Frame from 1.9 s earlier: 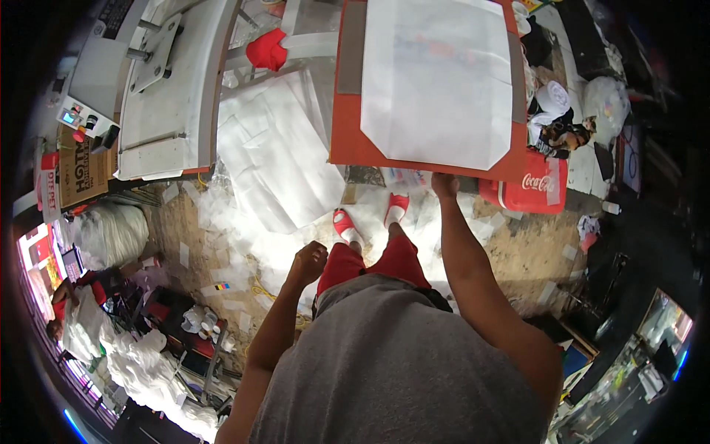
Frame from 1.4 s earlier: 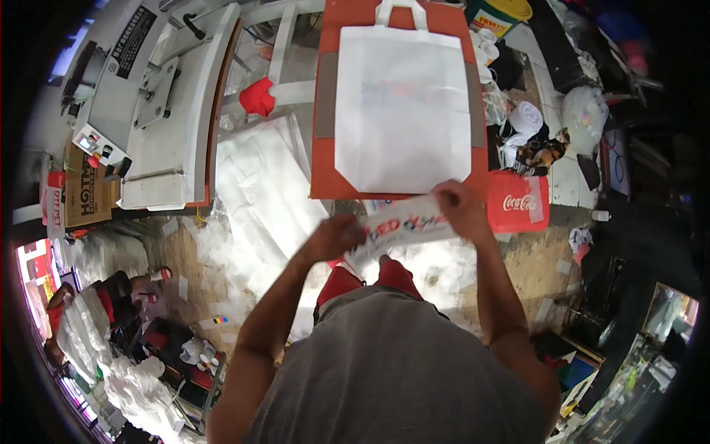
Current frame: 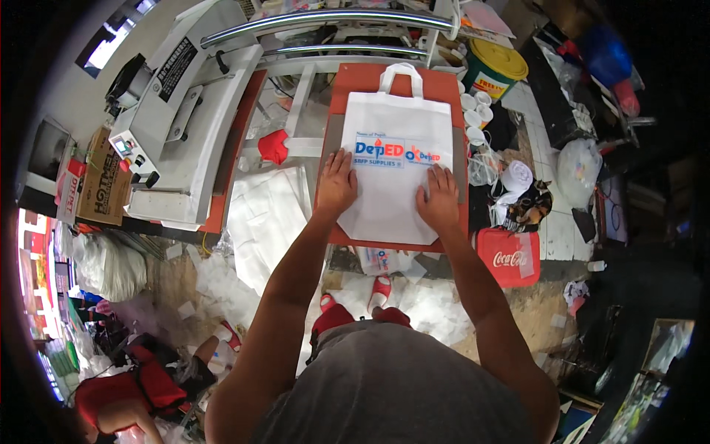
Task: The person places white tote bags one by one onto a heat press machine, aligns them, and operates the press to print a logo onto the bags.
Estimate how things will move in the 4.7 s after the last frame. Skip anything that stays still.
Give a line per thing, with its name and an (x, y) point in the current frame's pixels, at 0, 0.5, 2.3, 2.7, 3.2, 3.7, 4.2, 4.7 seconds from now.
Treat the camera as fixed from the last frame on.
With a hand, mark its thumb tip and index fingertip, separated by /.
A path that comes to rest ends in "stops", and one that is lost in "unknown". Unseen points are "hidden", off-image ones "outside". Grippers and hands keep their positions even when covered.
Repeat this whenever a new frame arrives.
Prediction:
white sliding heat press head: (181, 124) (181, 124) (369, 119) (414, 119) (413, 131) stops
clear logo transfer film: hidden hidden (193, 162) (193, 162) (193, 162) (193, 162) (178, 159) hidden
left hand: (351, 173)/(347, 154) (270, 297)/(266, 287) (238, 299)/(240, 299) (218, 287)/(219, 288) (198, 269)/(201, 269) (211, 176)/(211, 167) (161, 155)/(161, 155) (220, 297)/(218, 299)
right hand: (422, 190)/(432, 171) (396, 178)/(401, 162) (319, 171)/(334, 179) (391, 181)/(403, 182) (264, 201)/(263, 196) (236, 176)/(261, 163) (239, 176)/(265, 168) (328, 249)/(347, 252)

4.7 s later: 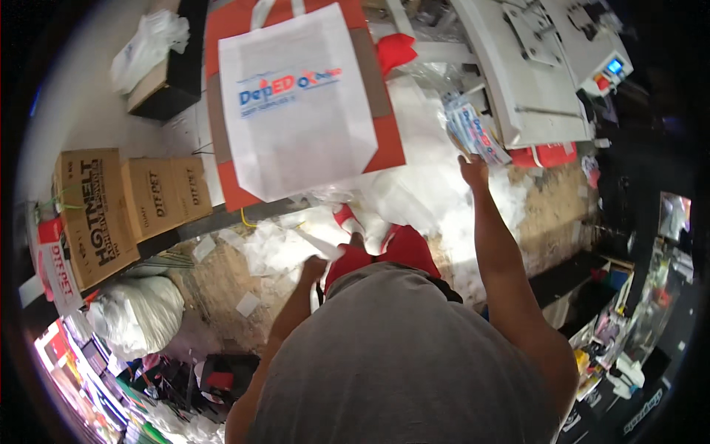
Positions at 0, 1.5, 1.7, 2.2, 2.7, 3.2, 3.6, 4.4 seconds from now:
white tote bag: (427, 166) (445, 255) (381, 195) outside (297, 99) stops
left hand: (323, 263)/(320, 268) (365, 263)/(345, 229) (220, 200)/(202, 166) (130, 113)/(112, 99) (247, 150)/(237, 130) (245, 154)/(232, 142) (248, 165)/(241, 167) (245, 167)/(240, 168)
right hand: (457, 156)/(469, 155) (529, 217)/(544, 179) (515, 101)/(504, 62) outside (366, 104)/(361, 88) (368, 107)/(373, 95) (374, 125)/(384, 128) (374, 126)/(382, 128)

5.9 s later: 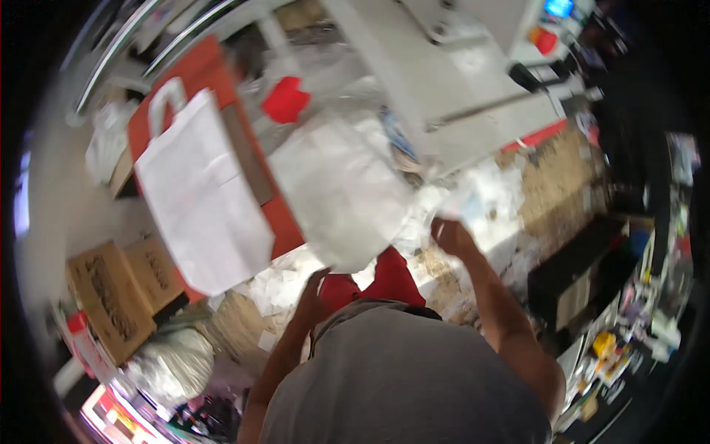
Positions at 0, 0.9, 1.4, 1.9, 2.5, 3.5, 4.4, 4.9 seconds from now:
white sliding heat press head: (466, 44) (466, 44) (466, 44) (466, 44) (466, 44) (288, 50) (154, 176) (154, 176)
clear logo transfer film: (466, 205) (189, 191) (191, 193) (193, 192) (189, 198) (189, 198) hidden hidden
left hand: (337, 296)/(332, 279) (171, 207)/(166, 201) (183, 234)/(168, 223) (188, 234)/(176, 221) (204, 290)/(200, 286) (281, 293)/(280, 291) (403, 331)/(402, 332) (404, 316)/(405, 316)
right hand: (439, 228)/(439, 228) (235, 185)/(229, 165) (240, 198)/(235, 175) (240, 198)/(233, 176) (491, 76)/(506, 68) (340, 149)/(343, 130) (213, 268)/(186, 262) (487, 178)/(483, 172)

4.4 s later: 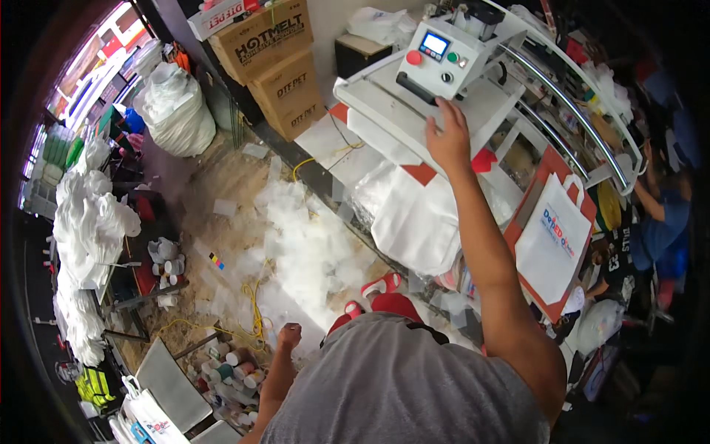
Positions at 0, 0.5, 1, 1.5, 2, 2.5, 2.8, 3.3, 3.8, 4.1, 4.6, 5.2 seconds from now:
clear logo transfer film: (558, 231) (558, 231) (558, 231) (558, 231) (524, 203) hidden hidden hidden hidden hidden hidden hidden
white tote bag: (419, 220) (419, 220) (419, 220) (419, 220) (419, 220) (419, 220) (419, 220) (419, 220) (425, 218) (421, 235) (475, 259) (605, 202)
left hand: (299, 329)/(297, 329) (320, 323)/(318, 325) (482, 248)/(484, 246) (561, 266)/(564, 258) (494, 188)/(492, 186) (406, 325)/(404, 324) (380, 305)/(378, 305) (369, 259)/(358, 250) (375, 235)/(372, 236) (368, 267)/(367, 261) (417, 195)/(418, 180) (562, 195)/(568, 184)
right hand: (433, 122)/(437, 106) (499, 300)/(500, 296) (564, 281)/(568, 279) (560, 274)/(568, 275) (559, 274)/(566, 275) (557, 276)/(563, 273) (442, 263)/(448, 261) (438, 256)/(448, 261) (441, 273)/(445, 279) (440, 277)/(434, 274) (519, 280)/(522, 264) (593, 267)/(594, 260)

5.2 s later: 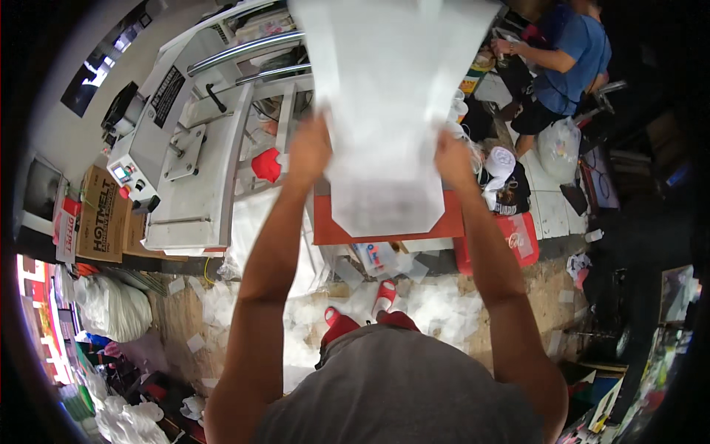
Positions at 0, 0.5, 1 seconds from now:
white tote bag: (386, 78) (385, 169) (384, 170)
left hand: (319, 135)/(318, 116) (342, 195)/(336, 176) (367, 168)/(363, 147)
right hand: (444, 149)/(441, 140) (435, 199)/(436, 187) (402, 166)/(403, 149)

